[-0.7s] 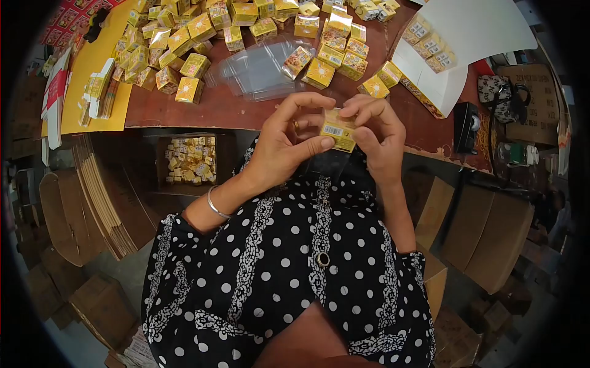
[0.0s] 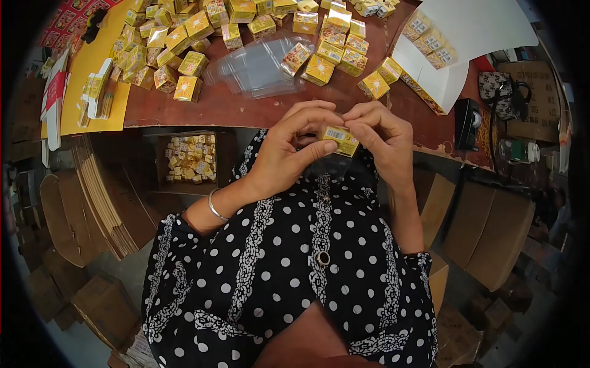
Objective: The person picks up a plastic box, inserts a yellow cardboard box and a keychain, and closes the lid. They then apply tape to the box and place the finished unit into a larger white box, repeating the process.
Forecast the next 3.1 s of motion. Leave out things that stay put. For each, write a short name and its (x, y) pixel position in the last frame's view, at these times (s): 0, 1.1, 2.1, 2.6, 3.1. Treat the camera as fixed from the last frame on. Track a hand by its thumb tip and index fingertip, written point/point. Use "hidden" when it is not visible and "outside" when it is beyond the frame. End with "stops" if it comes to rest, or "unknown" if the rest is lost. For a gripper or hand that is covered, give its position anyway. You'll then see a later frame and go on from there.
clear plastic box with yellow carton inside: (339, 138) (314, 110) (330, 144) (334, 156) (337, 160)
yellow cardboard insert with keychain: hidden (365, 0) (390, 112) (356, 130) (344, 139)
left hand: (334, 146)/(339, 119) (303, 130)/(307, 95) (318, 154)/(327, 118) (319, 171)/(336, 126) (328, 172)/(333, 107)
right hand: (351, 129)/(350, 129) (358, 6)/outside (407, 131)/(389, 87) (383, 153)/(353, 100) (345, 156)/(363, 107)

